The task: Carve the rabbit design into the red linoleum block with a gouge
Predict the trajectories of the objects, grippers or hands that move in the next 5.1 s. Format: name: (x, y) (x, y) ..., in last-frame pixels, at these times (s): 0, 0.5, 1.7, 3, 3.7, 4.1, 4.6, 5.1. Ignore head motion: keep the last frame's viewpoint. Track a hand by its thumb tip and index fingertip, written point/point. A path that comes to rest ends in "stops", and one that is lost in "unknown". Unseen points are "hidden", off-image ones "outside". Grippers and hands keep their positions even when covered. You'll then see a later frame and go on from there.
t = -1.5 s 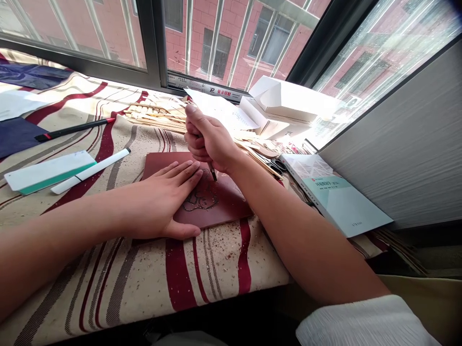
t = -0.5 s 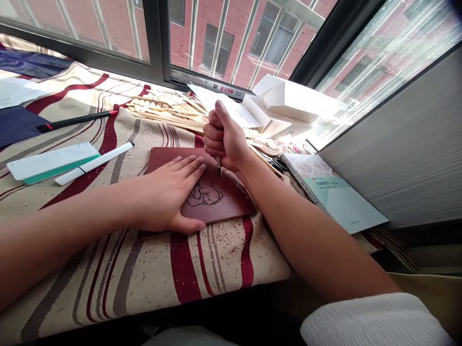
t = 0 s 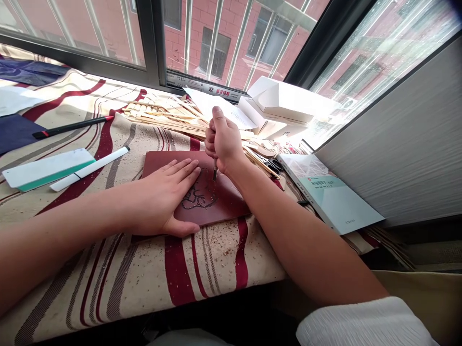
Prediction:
left hand: (198, 226)/(197, 169) (199, 226)/(198, 171) (204, 224)/(197, 169) stops
right hand: (209, 104)/(215, 128) (215, 73)/(223, 123) (204, 111)/(212, 127) (225, 110)/(226, 133) (218, 78)/(222, 124) (216, 100)/(222, 125) (209, 99)/(219, 126) (215, 101)/(218, 128)

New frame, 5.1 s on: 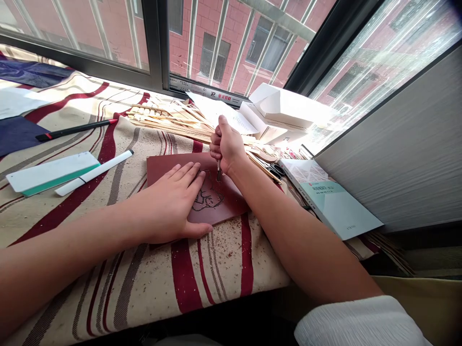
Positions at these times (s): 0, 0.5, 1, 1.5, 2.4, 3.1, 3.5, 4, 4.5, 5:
right hand: (220, 107)/(222, 133) (227, 100)/(228, 129) (220, 114)/(225, 130) (209, 105)/(214, 132) (208, 103)/(214, 133) (221, 96)/(223, 124) (222, 105)/(221, 130) (219, 109)/(221, 131) (205, 105)/(212, 132) (208, 109)/(213, 134)

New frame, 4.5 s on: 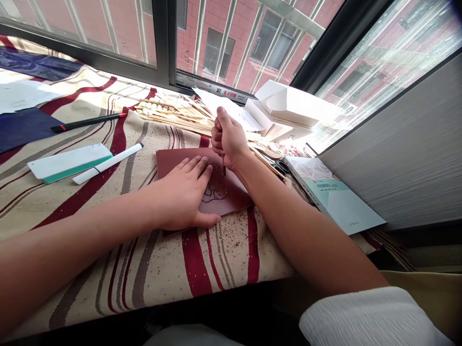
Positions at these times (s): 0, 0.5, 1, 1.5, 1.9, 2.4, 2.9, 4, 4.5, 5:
carving gouge: (224, 163) (225, 165) (240, 159) (242, 157) (228, 164) (226, 163) (222, 166) (227, 164) stops
left hand: (216, 218)/(208, 167) (215, 220)/(209, 167) (218, 217)/(211, 169) (219, 211)/(222, 174) (205, 233)/(207, 174) (206, 230)/(209, 173) (208, 227)/(209, 173) (207, 225)/(208, 173) unknown
right hand: (214, 100)/(220, 127) (217, 104)/(221, 129) (242, 94)/(245, 120) (249, 90)/(250, 117) (227, 102)/(231, 126) (221, 94)/(225, 128) (209, 106)/(217, 129) (235, 107)/(235, 132) (229, 106)/(234, 126) (244, 106)/(238, 128)

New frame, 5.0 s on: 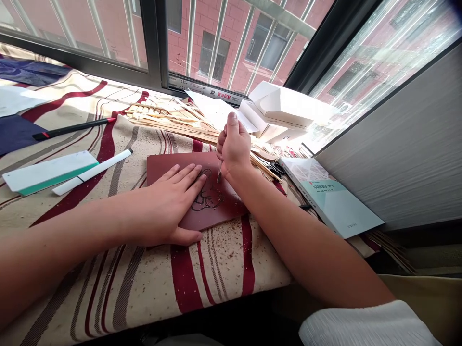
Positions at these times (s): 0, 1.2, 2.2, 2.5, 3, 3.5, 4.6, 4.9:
right hand: (234, 108)/(230, 130) (227, 107)/(229, 135) (206, 103)/(218, 137) (195, 100)/(212, 141) (231, 88)/(235, 126) (213, 102)/(222, 132) (221, 107)/(223, 133) (196, 100)/(208, 136)

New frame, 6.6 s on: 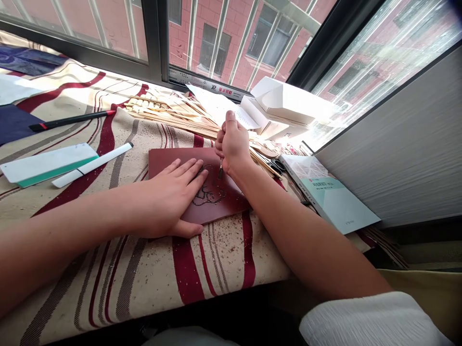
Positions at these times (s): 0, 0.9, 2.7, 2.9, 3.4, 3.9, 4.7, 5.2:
left hand: (201, 226)/(204, 172) (198, 229)/(206, 172) (187, 228)/(204, 170) (188, 227)/(203, 171) (188, 227)/(202, 172) (187, 227)/(203, 172) (171, 225)/(201, 172) (171, 220)/(202, 171)
right hand: (228, 106)/(228, 129) (205, 96)/(215, 133) (198, 101)/(205, 131) (189, 100)/(203, 133) (196, 103)/(210, 134) (211, 105)/(215, 132) (239, 69)/(232, 125) (222, 93)/(221, 129)

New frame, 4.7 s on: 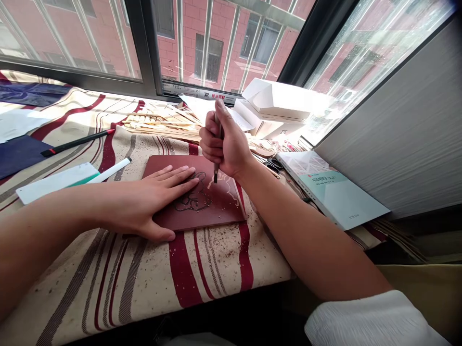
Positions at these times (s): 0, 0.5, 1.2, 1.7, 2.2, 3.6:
carving gouge: (216, 169) (208, 174) (206, 176) (203, 177) (207, 184) (201, 177)
right hand: (215, 82)/(217, 132) (206, 104)/(208, 137) (196, 101)/(205, 140) (184, 110)/(197, 141) (177, 100)/(194, 145) (181, 102)/(197, 138)

